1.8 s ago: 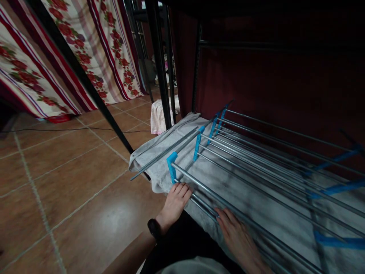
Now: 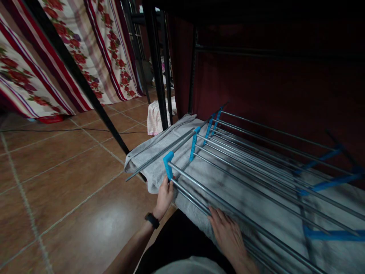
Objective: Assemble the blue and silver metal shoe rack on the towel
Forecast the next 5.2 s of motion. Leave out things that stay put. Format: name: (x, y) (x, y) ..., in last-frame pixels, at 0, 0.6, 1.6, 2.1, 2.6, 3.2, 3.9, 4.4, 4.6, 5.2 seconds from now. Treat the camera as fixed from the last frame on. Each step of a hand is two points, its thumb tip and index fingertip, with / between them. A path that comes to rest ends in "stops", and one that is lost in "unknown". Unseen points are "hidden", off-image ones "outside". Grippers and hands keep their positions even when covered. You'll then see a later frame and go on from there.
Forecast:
blue and silver metal shoe rack: (245, 174) (245, 171) (241, 165) (241, 168) (242, 166) (247, 166) stops
right hand: (213, 220)/(208, 209) (212, 217)/(207, 211) outside outside outside outside outside outside stops

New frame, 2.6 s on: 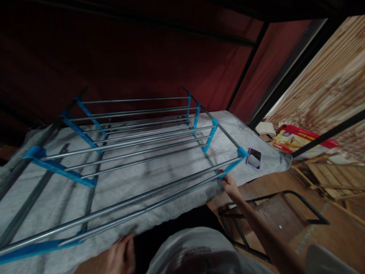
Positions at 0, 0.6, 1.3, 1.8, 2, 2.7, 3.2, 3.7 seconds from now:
left hand: (131, 244)/(133, 234) (174, 201)/(180, 195) (176, 200)/(181, 196) (177, 199)/(181, 195) (177, 199)/(182, 195) (178, 198)/(181, 196) (179, 198)/(182, 197) (180, 204)/(184, 199)

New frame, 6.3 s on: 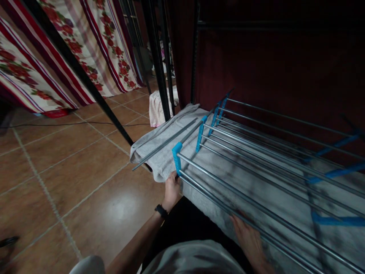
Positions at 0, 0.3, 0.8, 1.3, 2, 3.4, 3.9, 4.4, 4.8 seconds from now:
blue and silver metal shoe rack: (251, 164) (252, 164) (252, 164) (253, 164) (253, 164) (254, 164) (260, 161) (259, 160) (262, 159)
left hand: (180, 178)/(182, 174) (181, 180)/(183, 175) (181, 180)/(184, 176) (182, 181)/(185, 176) (183, 181)/(185, 176) (184, 182)/(187, 177) (187, 181)/(186, 177) unknown

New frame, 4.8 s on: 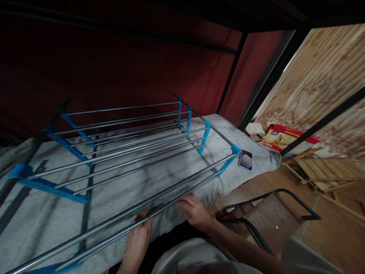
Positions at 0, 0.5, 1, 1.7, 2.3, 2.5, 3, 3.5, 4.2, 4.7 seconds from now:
blue and silver metal shoe rack: (151, 153) (150, 153) (148, 153) (144, 153) (143, 154) (143, 155) (142, 155) (144, 156) (151, 161) (151, 161)
right hand: (184, 209)/(177, 205) (220, 178)/(217, 174) (217, 176)/(218, 178) (216, 177)/(218, 180) (216, 178)/(218, 181) (216, 178)/(217, 181) (214, 179)/(215, 182) (211, 183)/(211, 180) (213, 185)/(211, 183) (214, 184)/(212, 180)

